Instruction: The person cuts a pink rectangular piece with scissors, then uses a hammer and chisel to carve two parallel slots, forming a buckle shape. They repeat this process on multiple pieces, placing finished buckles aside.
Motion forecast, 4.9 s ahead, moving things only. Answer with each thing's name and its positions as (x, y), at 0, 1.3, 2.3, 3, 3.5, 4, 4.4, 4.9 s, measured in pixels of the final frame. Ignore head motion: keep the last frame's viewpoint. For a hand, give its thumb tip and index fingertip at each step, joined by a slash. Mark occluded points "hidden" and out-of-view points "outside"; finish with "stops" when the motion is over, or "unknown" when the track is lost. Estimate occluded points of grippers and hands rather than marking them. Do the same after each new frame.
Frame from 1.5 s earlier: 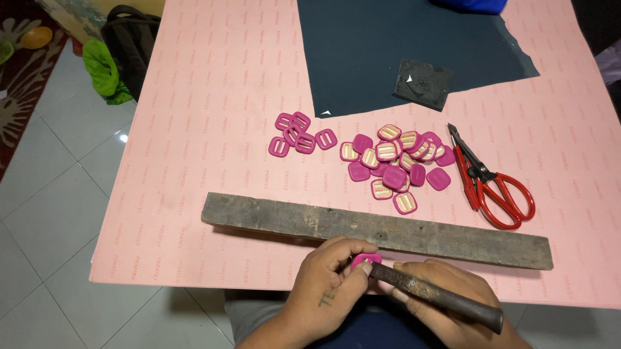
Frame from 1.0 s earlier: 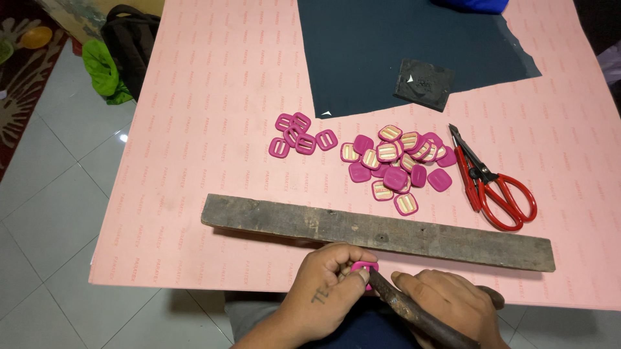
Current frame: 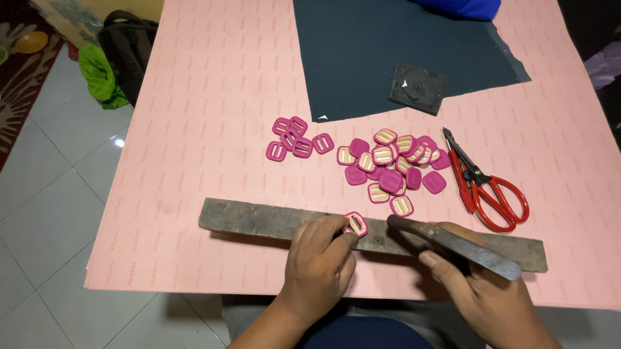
hammer with wooden handle: (456, 250) (415, 229) (420, 244) (404, 234) (402, 243) (406, 229) (446, 247) (441, 249)
pink slotted buckle: (354, 225) (355, 226) (358, 235) (358, 236) (355, 233) (360, 235) (347, 210) (327, 186)
left hand: (349, 248)/(354, 233) (350, 249)/(352, 238) (356, 253)/(352, 244) (363, 255)/(355, 244) (364, 257)/(357, 248) (366, 253)/(357, 240) (335, 215)/(339, 218) (316, 190)/(315, 180)
right hand: (426, 259)/(435, 235) (389, 248)/(389, 222) (401, 263)/(401, 235) (382, 249)/(379, 224) (378, 256)/(372, 234) (384, 241)/(378, 219) (407, 246)/(411, 208) (400, 248)/(406, 210)

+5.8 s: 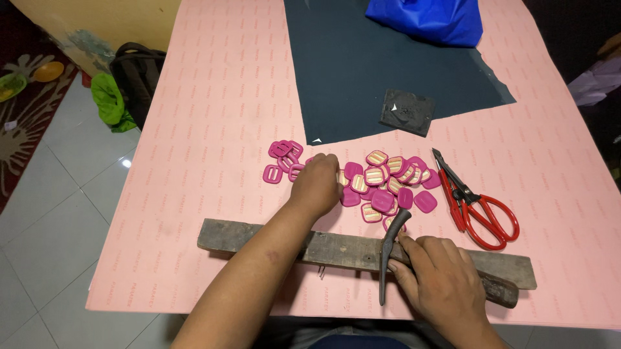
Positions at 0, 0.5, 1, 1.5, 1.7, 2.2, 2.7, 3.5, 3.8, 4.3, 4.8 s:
hammer with wooden handle: (435, 266) (437, 272) (440, 263) (426, 270) (449, 278) (453, 263) (424, 241) (430, 246) stops
wooden plank: (366, 253) (366, 253) (367, 250) (344, 275) (323, 267) (317, 257) (312, 257) stops
red-handled scissors: (477, 206) (477, 206) (477, 206) (477, 206) (477, 206) (477, 206) (477, 206) (476, 203) (472, 271) (394, 297) (395, 301)
pink covered buckle piece: (343, 177) (342, 179) (314, 218) (290, 209) (262, 202) (251, 197) (358, 245) (343, 237) (340, 229) (347, 238) (348, 241)
left hand: (337, 186)/(335, 173) (343, 180)/(331, 175) (317, 221)/(307, 220) (292, 212)/(280, 216) (263, 205)/(252, 208) (252, 202)/(243, 207) (349, 247)/(357, 233) (336, 235)/(336, 223) (332, 230)/(331, 216) (338, 234)/(339, 224) (338, 239)/(340, 230)
right hand: (393, 266)/(403, 236) (391, 280)/(399, 236) (395, 278)/(398, 231) (393, 281)/(393, 251) (413, 291)/(413, 261) (416, 258)/(421, 240) (403, 232)/(411, 213) (484, 227)/(502, 208) (471, 281)/(467, 253) (420, 315)/(387, 299) (422, 324)/(389, 315)

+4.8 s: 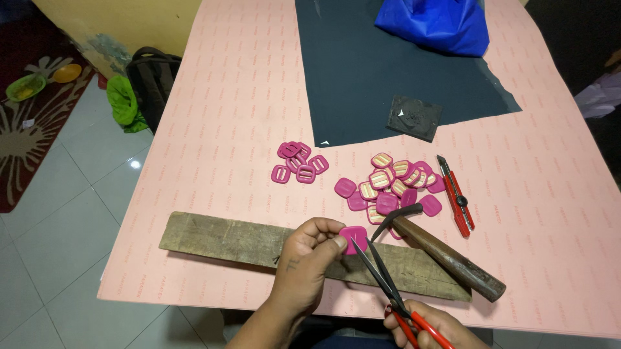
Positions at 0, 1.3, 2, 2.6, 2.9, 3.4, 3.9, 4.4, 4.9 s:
red-handled scissors: (398, 303) (382, 300) (385, 303) (383, 304) (381, 303) (395, 312) (395, 310) (393, 308) (398, 307)
pink covered buckle piece: (353, 239) (350, 238) (350, 240) (350, 241) (348, 240) (351, 249) (350, 253) (350, 252) (350, 243)
right hand: (425, 329)/(391, 320) (385, 325)/(383, 320) (391, 331)/(384, 327) (387, 329)/(383, 328) (385, 331)/(381, 329) (406, 333)/(392, 334) (398, 341)/(399, 331) (395, 342)/(403, 335) (406, 342)/(392, 325)

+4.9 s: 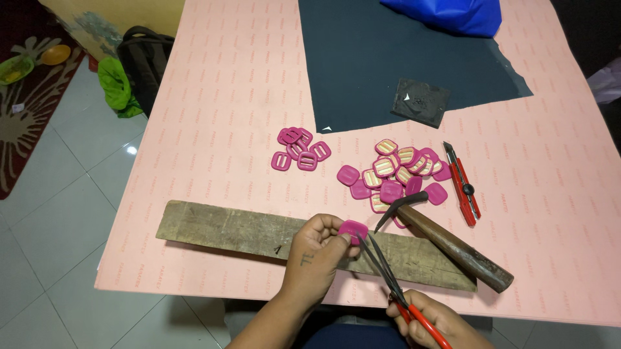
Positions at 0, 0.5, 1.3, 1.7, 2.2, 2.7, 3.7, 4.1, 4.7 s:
pink covered buckle piece: (352, 232) (354, 238) (347, 231) (359, 237) (358, 240) (351, 233) (358, 245) stops
left hand: (348, 234)/(349, 228) (340, 228)/(349, 234) (330, 229)/(340, 231) (344, 229)/(356, 237) (343, 231)/(355, 239) (344, 233)/(345, 233) (346, 237)/(351, 240) stops
right hand: (407, 329)/(392, 312) (406, 322)/(395, 313) (410, 307)/(383, 292) (409, 324)/(406, 317) (403, 324)/(410, 325) (408, 338)/(404, 321) (410, 328)/(402, 323) (409, 332)/(409, 329) (405, 332)/(414, 326)

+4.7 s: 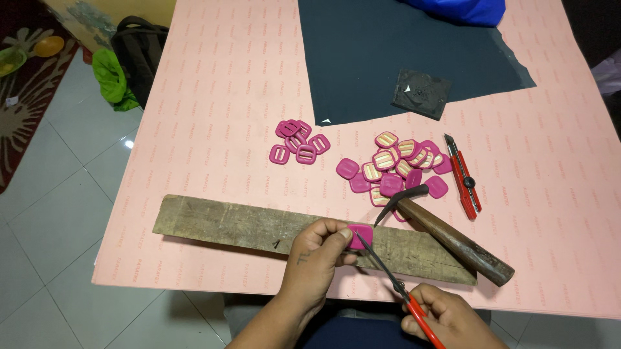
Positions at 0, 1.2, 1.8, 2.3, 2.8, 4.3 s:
red-handled scissors: (403, 292) (401, 295) (400, 291) (514, 222) (494, 185) (504, 194)
red utility knife: (463, 177) (463, 177) (463, 177) (463, 177) (463, 177) (400, 243)
pink covered buckle piece: (360, 237) (358, 238) (357, 236) (351, 231) (352, 215) (344, 206)
left hand: (346, 232)/(352, 233) (345, 227)/(354, 235) (344, 228)/(353, 237) (345, 227)/(348, 227) (350, 222)/(350, 203) (348, 211)/(343, 207)
right hand: (404, 324)/(413, 318) (401, 321)/(394, 307) (395, 318)/(412, 315) (510, 259)/(539, 258) (485, 196)/(503, 204) (407, 261)/(418, 243)

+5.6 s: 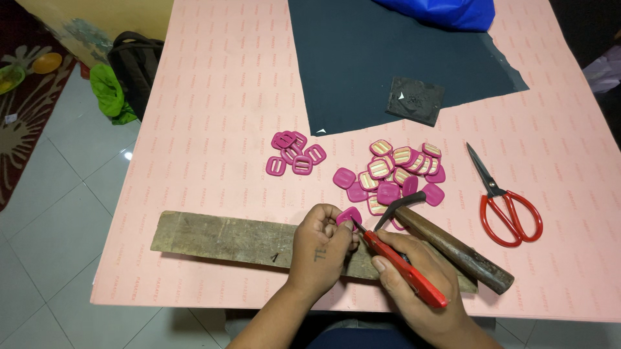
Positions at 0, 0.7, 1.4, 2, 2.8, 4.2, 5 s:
red utility knife: (400, 265) (399, 262) (433, 264) (418, 262) (409, 266) (409, 270) (397, 260)
right hand: (379, 265)/(382, 235) (379, 262)/(383, 232) (424, 266)/(422, 244) (403, 266)/(407, 242) (388, 267)/(393, 241) (390, 270)/(395, 244) (377, 263)/(380, 234)

